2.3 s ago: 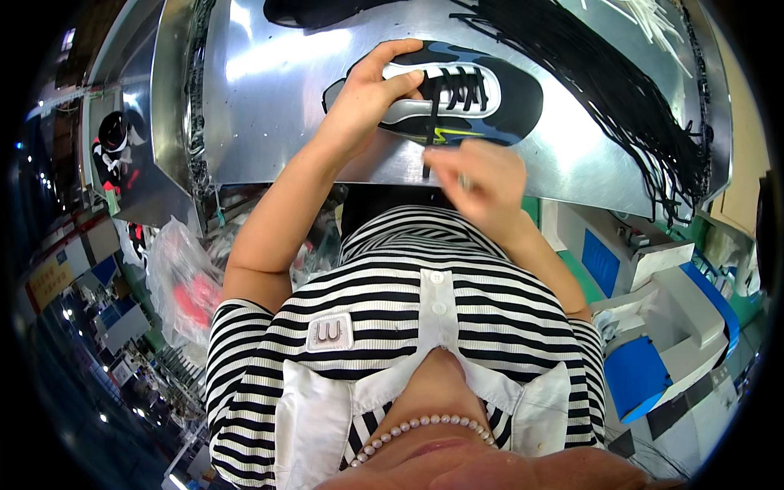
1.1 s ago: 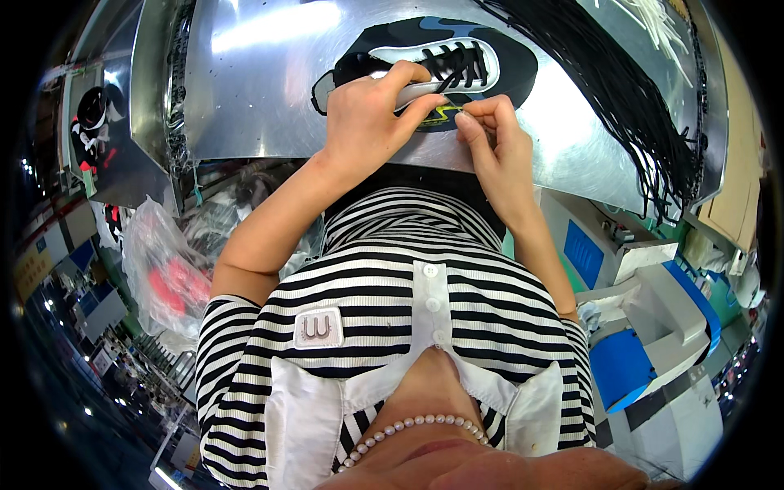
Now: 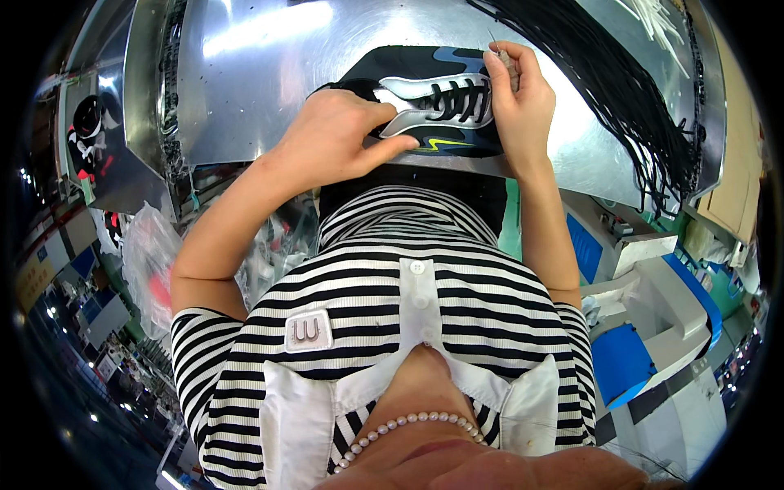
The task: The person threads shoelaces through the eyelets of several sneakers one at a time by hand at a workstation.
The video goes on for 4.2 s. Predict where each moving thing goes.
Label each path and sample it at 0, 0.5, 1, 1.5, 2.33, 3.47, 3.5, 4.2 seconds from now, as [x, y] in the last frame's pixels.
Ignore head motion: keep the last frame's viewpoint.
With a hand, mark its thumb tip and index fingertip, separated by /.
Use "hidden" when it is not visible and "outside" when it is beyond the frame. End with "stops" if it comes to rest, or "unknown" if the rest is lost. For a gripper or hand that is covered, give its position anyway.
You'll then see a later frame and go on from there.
black and blue sneaker upper: [423, 100] [426, 91] [431, 100] [435, 96] [441, 97] [457, 90] [456, 96] [430, 98]
black shoelace: [453, 100] [443, 85] [441, 101] [444, 97] [455, 98] [458, 88] [458, 92] [428, 97]
small lacing awl: [506, 61] [495, 70] [473, 68] [479, 65] [501, 94] [585, 128] [590, 134] [523, 104]
left hand: [402, 142]/[379, 126] [419, 46]/[403, 66] [429, 49]/[408, 67] [440, 43]/[413, 60] [444, 69]/[430, 64] [375, 82]/[401, 67] [370, 84]/[393, 66] [375, 96]/[353, 66]
right hand: [485, 59]/[494, 53] [466, 72]/[468, 67] [444, 68]/[449, 61] [456, 69]/[460, 64] [482, 89]/[488, 85] [544, 85]/[569, 112] [546, 89]/[578, 122] [486, 85]/[509, 92]

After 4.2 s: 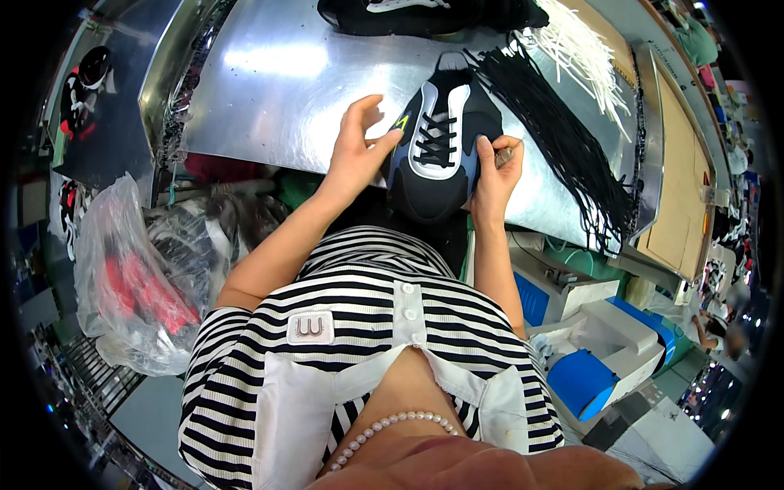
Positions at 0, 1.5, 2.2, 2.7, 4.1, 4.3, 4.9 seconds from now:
black and blue sneaker upper: [436, 141] [448, 134] [450, 168] [436, 165] [410, 141] [409, 148] [409, 155]
black shoelace: [435, 140] [450, 134] [450, 171] [437, 168] [414, 148] [411, 154] [416, 168]
small lacing awl: [503, 156] [521, 152] [511, 158] [514, 166] [470, 136] [446, 139] [465, 159]
left hand: [396, 129]/[382, 101] [407, 132]/[420, 128] [437, 159]/[430, 149] [421, 165]/[409, 156] [373, 129]/[402, 122] [368, 129]/[402, 124] [380, 147]/[399, 134]
right hand: [479, 138]/[494, 146] [503, 137]/[508, 146] [491, 145]/[499, 150] [493, 151]/[503, 161] [438, 130]/[438, 95] [432, 140]/[425, 98] [447, 160]/[439, 127]

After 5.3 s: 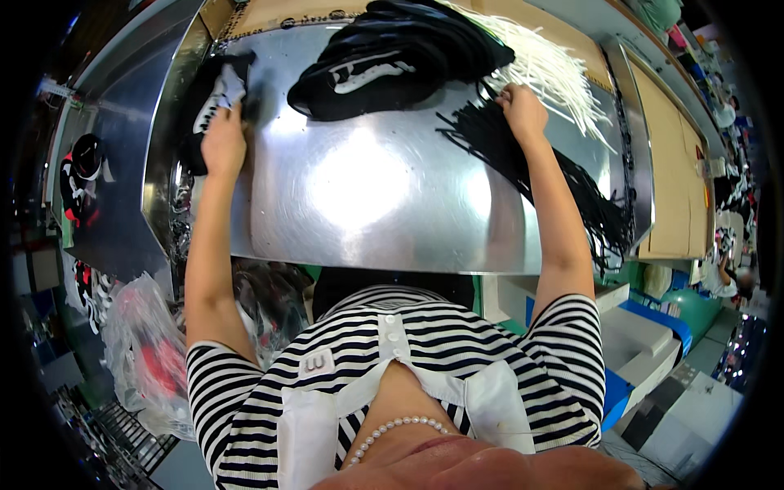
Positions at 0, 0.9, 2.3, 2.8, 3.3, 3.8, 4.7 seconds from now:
black and blue sneaker upper: [218, 105] [219, 121] stops
black and blue sneaker upper: [368, 80] [331, 201] [351, 187] [352, 185] [351, 209] [365, 179] [365, 172]
black shoelace: [492, 93] [589, 137] [395, 235] [388, 223] [391, 239] [396, 219] [428, 209]
small lacing awl: [505, 96] hidden [411, 186] [401, 190] [431, 171] [457, 156] [460, 286]
left hand: [239, 122]/[236, 107] [419, 239]/[423, 217] [374, 184]/[382, 180] [375, 184]/[382, 179] [390, 212]/[391, 202] [378, 184]/[378, 185] [351, 194]/[358, 174]
right hand: [500, 99]/[505, 97] [672, 98]/[660, 78] [386, 188]/[388, 192] [400, 193]/[401, 184] [396, 194]/[405, 180] [424, 161]/[434, 145] [441, 292]/[439, 285]

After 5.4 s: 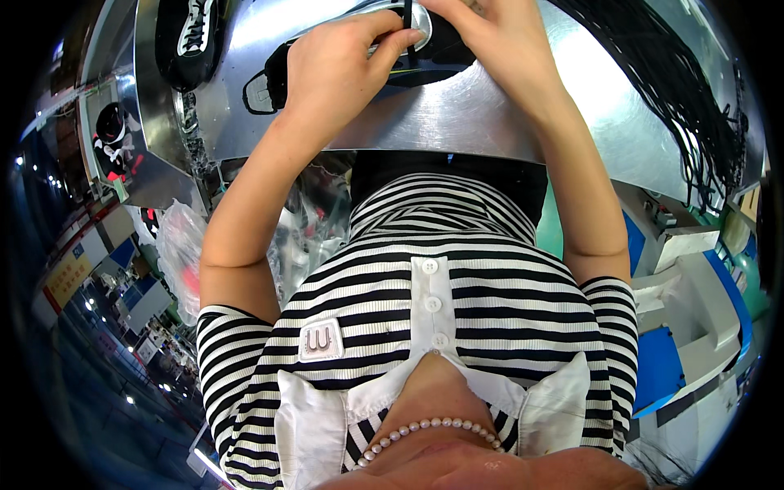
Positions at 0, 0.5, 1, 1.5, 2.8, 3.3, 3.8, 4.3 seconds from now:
black and blue sneaker upper: [374, 47] [376, 35] [391, 46] [380, 67] [367, 55] [391, 71] [398, 71] [410, 41]
black shoelace: [409, 27] [408, 13] [439, 28] [426, 103] [412, 91] [431, 117] [447, 141] [240, 37]
small lacing awl: [475, 6] [465, 64] hidden hidden [496, 31] [510, 37] [511, 40] [541, 35]
left hand: [419, 41]/[398, 38] [411, 24]/[391, 26] [415, 67]/[422, 40] [386, 125]/[409, 114] [394, 69]/[400, 75] [397, 84]/[409, 70] [396, 69]/[397, 60] [201, 51]/[199, 50]
right hand: outside [442, 65]/[452, 54] [427, 53]/[446, 37] outside [444, 35]/[466, 19] [462, 38]/[479, 32] [469, 35]/[482, 37] [506, 26]/[512, 30]

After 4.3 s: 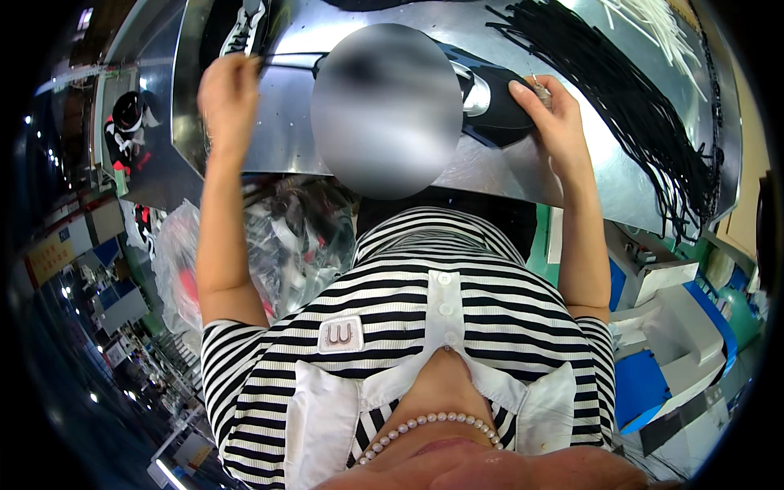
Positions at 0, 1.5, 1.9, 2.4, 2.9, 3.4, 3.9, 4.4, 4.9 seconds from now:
black and blue sneaker upper: [435, 92] [452, 77] [440, 87] [439, 89] [442, 90] [443, 93] [433, 97] [439, 85] [444, 87]
black shoelace: [288, 60] [499, 90] [486, 104] [478, 108] [476, 122] [484, 105] [398, 54] [466, 89] [471, 99]
small lacing awl: [540, 94] [520, 81] [505, 78] [507, 98] [502, 73] [496, 53] [490, 84] [483, 120] [478, 116]
left hand: [251, 64]/[248, 62] [473, 62]/[473, 49] [465, 58]/[456, 88] [461, 86]/[453, 90] [467, 108]/[455, 115] [461, 89]/[458, 77] [170, 75]/[162, 65] [440, 109]/[436, 94] [451, 120]/[450, 104]
right hand: [513, 86]/[517, 89] [495, 79]/[488, 75] [476, 79]/[488, 60] [478, 96]/[492, 82] [475, 99]/[484, 96] [492, 54]/[488, 47] [491, 52]/[492, 47] [479, 127]/[480, 110] [469, 121]/[476, 111]

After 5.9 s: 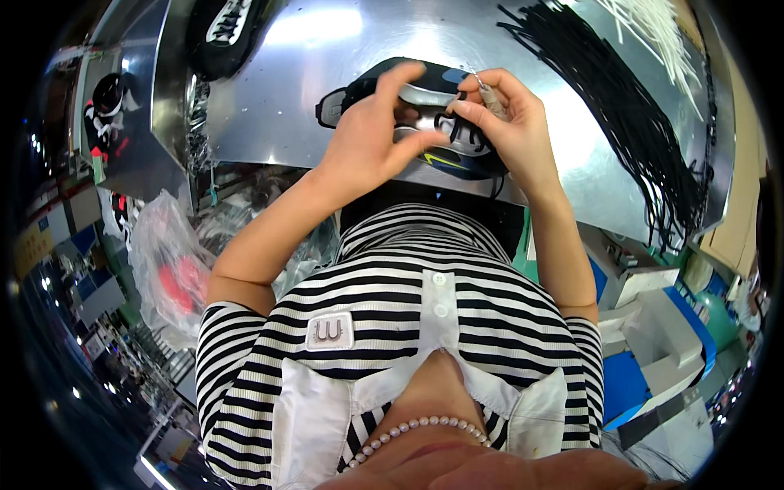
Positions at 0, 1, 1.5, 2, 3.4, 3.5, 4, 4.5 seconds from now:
black and blue sneaker upper: [423, 118] [425, 110] [439, 102] [443, 97] [437, 83] stops
black shoelace: [456, 122] [451, 124] [465, 111] [472, 102] [483, 77] [481, 78] [476, 79] [476, 82]
small lacing awl: [491, 99] [469, 108] [525, 101] [532, 90] [523, 113] [520, 101] [512, 107] [489, 126]
left hand: [437, 128]/[423, 79] [432, 118]/[430, 82] [428, 94]/[428, 54] [410, 102]/[403, 61] [446, 99]/[443, 80] [447, 105]/[445, 84] [461, 108]/[450, 89] [461, 108]/[446, 91]
right hand: [458, 103]/[461, 95] [456, 116]/[468, 105] [502, 102]/[513, 91] [515, 86]/[520, 82] [487, 101]/[487, 87] [484, 87]/[486, 73] [476, 98]/[491, 83] [486, 125]/[491, 126]

